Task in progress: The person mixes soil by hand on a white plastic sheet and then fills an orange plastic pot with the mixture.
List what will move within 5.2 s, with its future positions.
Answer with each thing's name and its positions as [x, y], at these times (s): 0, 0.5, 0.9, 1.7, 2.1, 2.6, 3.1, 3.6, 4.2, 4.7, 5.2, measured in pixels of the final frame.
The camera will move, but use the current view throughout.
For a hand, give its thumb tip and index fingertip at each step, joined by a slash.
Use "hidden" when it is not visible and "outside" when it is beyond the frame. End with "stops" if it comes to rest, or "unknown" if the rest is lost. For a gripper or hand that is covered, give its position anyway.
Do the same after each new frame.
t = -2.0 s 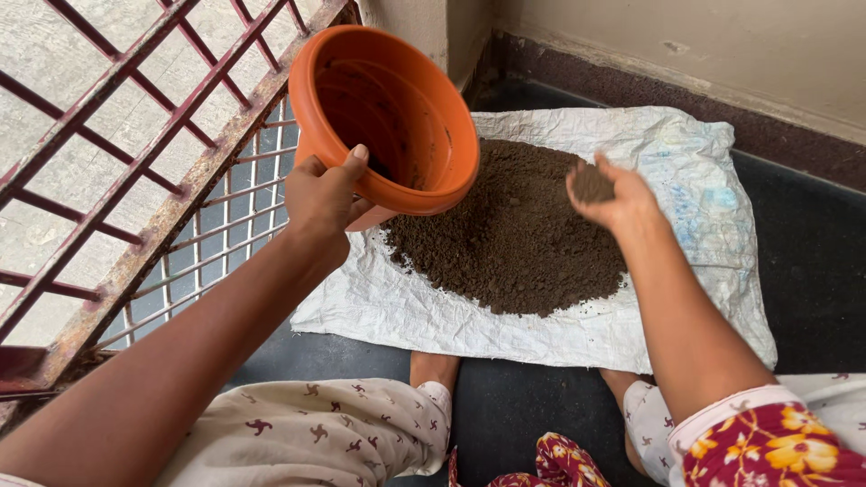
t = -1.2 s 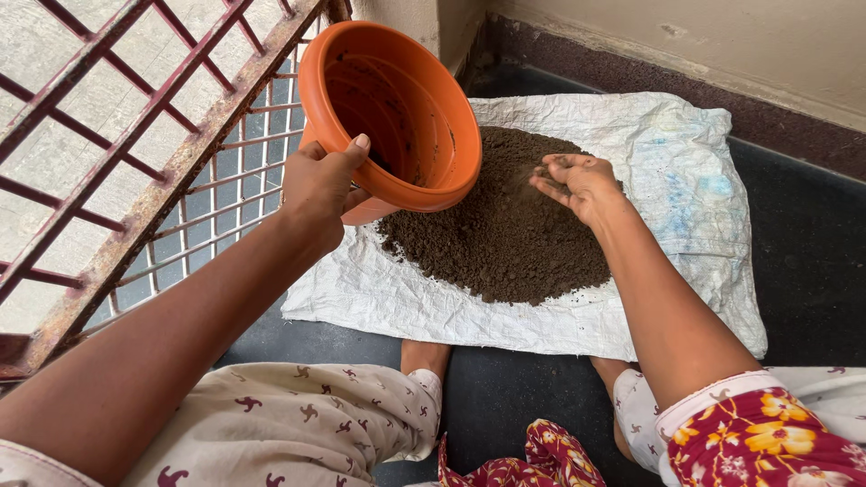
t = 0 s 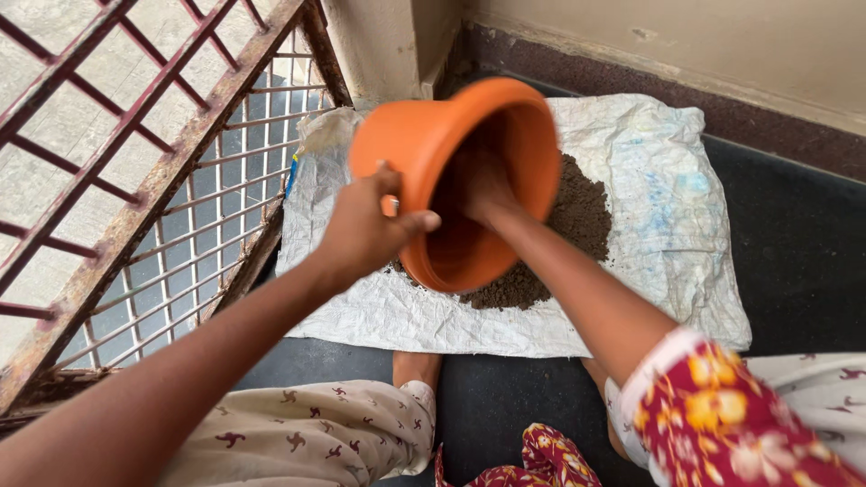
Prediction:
orange plastic pot: [457, 176] [485, 172] [507, 185] [356, 124] [364, 139] [390, 150] [407, 103] [478, 95] [492, 86] [348, 138] [373, 159]
left hand: [428, 220]/[398, 204] [470, 217]/[452, 190] [479, 235]/[454, 217] [369, 165]/[341, 154] [367, 180]/[338, 184] [392, 192]/[365, 187] [390, 199]/[379, 203] [423, 193]/[423, 204] [421, 177]/[433, 184] [354, 173]/[337, 179] [347, 163]/[340, 178]
right hand: [465, 155]/[458, 136] [455, 189]/[438, 173] [473, 172]/[440, 166] [533, 145]/[525, 145] [527, 162]/[519, 154] [521, 152]/[520, 160] [530, 148]/[499, 163] [505, 171]/[480, 179] [508, 153]/[488, 158] [490, 189]/[478, 187] [529, 149]/[513, 151]

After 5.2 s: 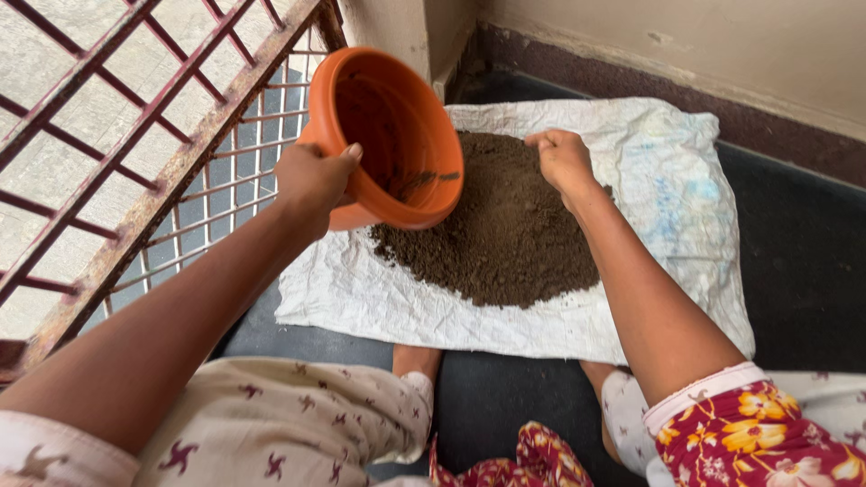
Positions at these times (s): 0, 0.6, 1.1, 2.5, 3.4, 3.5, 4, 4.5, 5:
orange plastic pot: [382, 141] [514, 93] [698, 70] outside [751, 208] stops
pile of dark brown soil: [491, 223] [491, 223] [491, 223] [491, 223] [496, 181] [494, 179] [486, 178] [487, 177] [500, 196]
left hand: [357, 146]/[349, 161] [414, 168]/[380, 124] [466, 227]/[451, 190] [441, 258]/[424, 222] [421, 233]/[399, 211] [414, 226]/[392, 213] [415, 219]/[398, 212] [415, 230]/[402, 219] [428, 211]/[428, 194]
right hand: [537, 142]/[521, 144] [586, 123]/[587, 122] [681, 151]/[691, 131] outside [504, 187]/[537, 149] [489, 182]/[517, 142] [444, 234]/[445, 197] [457, 198]/[467, 160] [523, 198]/[522, 196]

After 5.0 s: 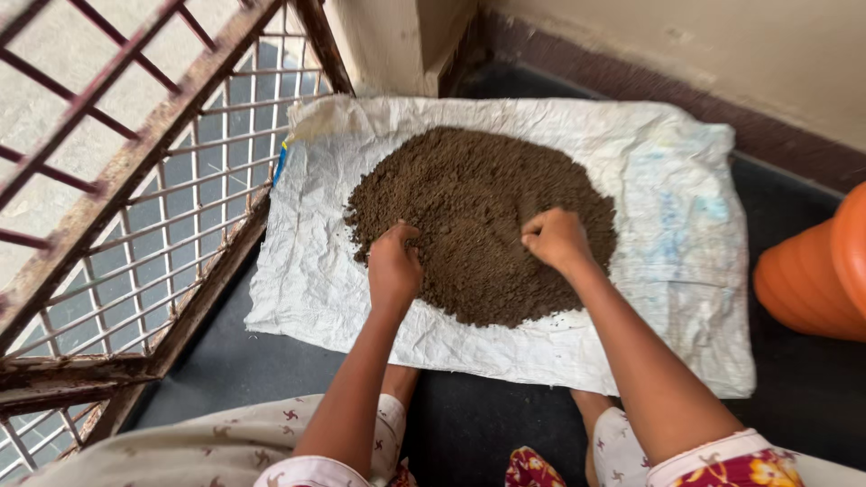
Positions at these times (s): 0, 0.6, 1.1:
left hand: [410, 249]/[411, 230] [412, 198]/[441, 164] [421, 208]/[436, 202]
right hand: [518, 237]/[517, 233] [619, 179]/[616, 170] [591, 190]/[602, 130]

